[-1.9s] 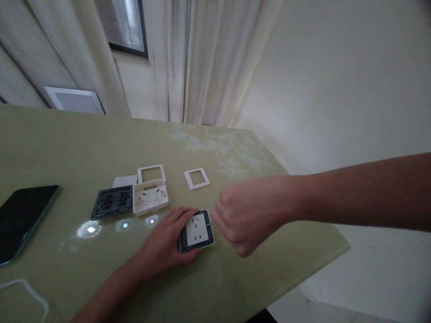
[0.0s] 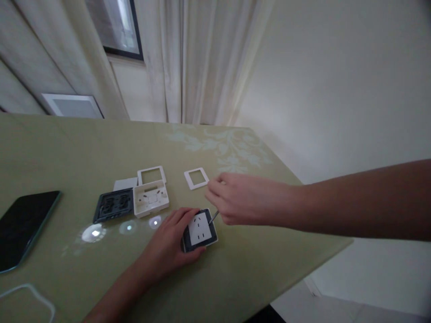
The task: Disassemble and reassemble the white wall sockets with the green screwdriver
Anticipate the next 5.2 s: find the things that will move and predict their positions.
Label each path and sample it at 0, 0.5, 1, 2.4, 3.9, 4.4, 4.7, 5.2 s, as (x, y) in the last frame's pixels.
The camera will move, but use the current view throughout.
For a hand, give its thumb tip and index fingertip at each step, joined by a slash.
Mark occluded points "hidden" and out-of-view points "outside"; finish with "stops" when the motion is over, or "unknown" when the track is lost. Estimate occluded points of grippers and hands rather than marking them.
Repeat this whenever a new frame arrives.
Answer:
green screwdriver: (218, 212) (217, 210) (216, 207) (223, 191) (217, 197) (223, 194) (225, 195) (216, 194)
left hand: (197, 244)/(202, 212) (197, 244)/(202, 214) (196, 245)/(202, 212) (192, 238)/(196, 206) (193, 239)/(197, 207) (196, 224)/(201, 208) (205, 213)/(207, 222) (203, 213)/(201, 221)
right hand: (217, 210)/(228, 206) (216, 227)/(229, 223) (183, 190)/(194, 185) (209, 189)/(218, 185) (218, 196)/(202, 186) (214, 203)/(192, 182) (219, 201)/(196, 181) (207, 201)/(191, 180)

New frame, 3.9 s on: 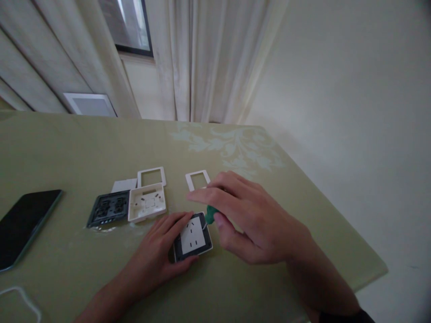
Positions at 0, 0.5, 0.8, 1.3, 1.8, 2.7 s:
green screwdriver: (211, 215) (216, 215) (218, 217) (211, 210) (217, 218) (228, 201)
left hand: (190, 250)/(195, 215) (192, 236)/(198, 218) (202, 225)/(204, 235) (200, 225)/(198, 232) (202, 225)/(198, 229) (194, 234)/(192, 206)
right hand: (213, 213)/(195, 200) (205, 225)/(177, 200) (212, 224)/(181, 200) (198, 221)/(179, 194) (197, 228)/(177, 193) (210, 209)/(209, 165)

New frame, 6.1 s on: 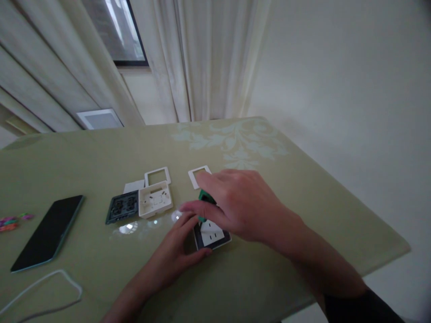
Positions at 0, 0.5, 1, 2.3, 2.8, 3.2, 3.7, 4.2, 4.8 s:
green screwdriver: (203, 206) (202, 209) (200, 212) (197, 212) (183, 222) (185, 223) (228, 176) (240, 172) (244, 170)
white socket module with dark rim: (211, 231) (210, 233) (209, 235) (207, 239) (204, 252) (204, 253) (206, 233) (204, 234) (202, 235)
white socket back box: (213, 238) hidden hidden (209, 245) (208, 243) (208, 241) stops
right hand: (181, 213)/(194, 202) (184, 236)/(189, 226) (179, 226)/(184, 209) (183, 220)/(161, 199) (173, 237)/(153, 212) (172, 241)/(149, 214) (205, 176)/(204, 133) (222, 158)/(224, 117) (230, 153)/(229, 114)

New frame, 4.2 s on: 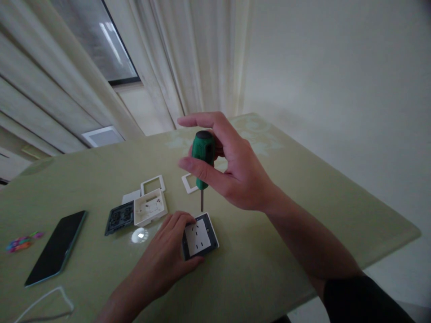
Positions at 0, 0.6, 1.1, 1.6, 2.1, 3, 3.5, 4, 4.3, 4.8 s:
green screwdriver: (203, 174) (206, 171) (197, 178) (215, 173) (215, 176) (217, 176) (217, 177) (217, 181) stops
white socket module with dark rim: (199, 237) (194, 237) (184, 200) (189, 173) (191, 177) (194, 176) (189, 172) (187, 170) (186, 169) (184, 168)
left hand: (196, 254)/(197, 228) (193, 256)/(194, 219) (176, 192)/(180, 202) (182, 166)/(187, 176) (186, 171)/(188, 175) (186, 173)/(189, 174) (182, 172)/(185, 170) (183, 168)/(182, 167) (180, 167)/(182, 165) (178, 165)/(178, 164)
right hand: (182, 163)/(181, 125) (188, 158)/(184, 122) (185, 183)/(186, 184) (191, 167)/(197, 172) (193, 171)/(197, 175) (195, 173)/(200, 176) (194, 170)/(198, 170) stops

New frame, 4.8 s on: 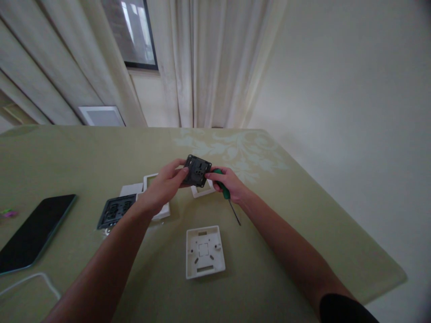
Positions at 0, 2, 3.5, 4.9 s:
green screwdriver: (226, 193) hidden hidden (267, 198)
white socket module with dark rim: (197, 170) (161, 149) (216, 180) (218, 175)
white square cover frame: (203, 188) (203, 188) (195, 181) (194, 176)
left hand: (194, 167)/(193, 165) (148, 142)/(150, 141) (191, 189)/(195, 190) (240, 202)/(240, 212)

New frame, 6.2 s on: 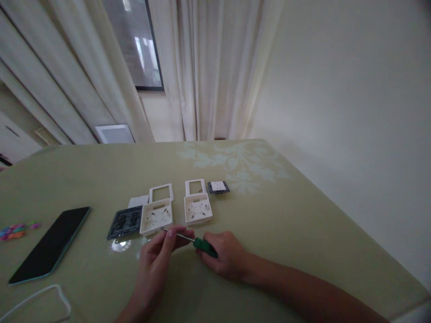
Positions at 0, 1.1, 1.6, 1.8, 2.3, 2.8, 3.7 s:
green screwdriver: (199, 243) (210, 229) (215, 223) (215, 221) (215, 220) (216, 220) (208, 221)
white socket back box: (156, 217) (168, 243) (194, 272) (195, 277) stops
dark gray switch module: (125, 222) (125, 222) (125, 222) (125, 222) (133, 216) (135, 232) (192, 251)
left hand: (176, 229)/(184, 231) (169, 259)/(173, 260) (191, 296)/(201, 278) (174, 237)/(172, 226) (150, 221)/(135, 196) (137, 243)/(139, 210) (194, 269)/(197, 222)
right hand: (199, 256)/(204, 253) (204, 238)/(213, 244) (207, 231)/(215, 238) (208, 229)/(216, 237) (208, 228)/(217, 236) (207, 229)/(217, 236) (203, 241)/(200, 232)

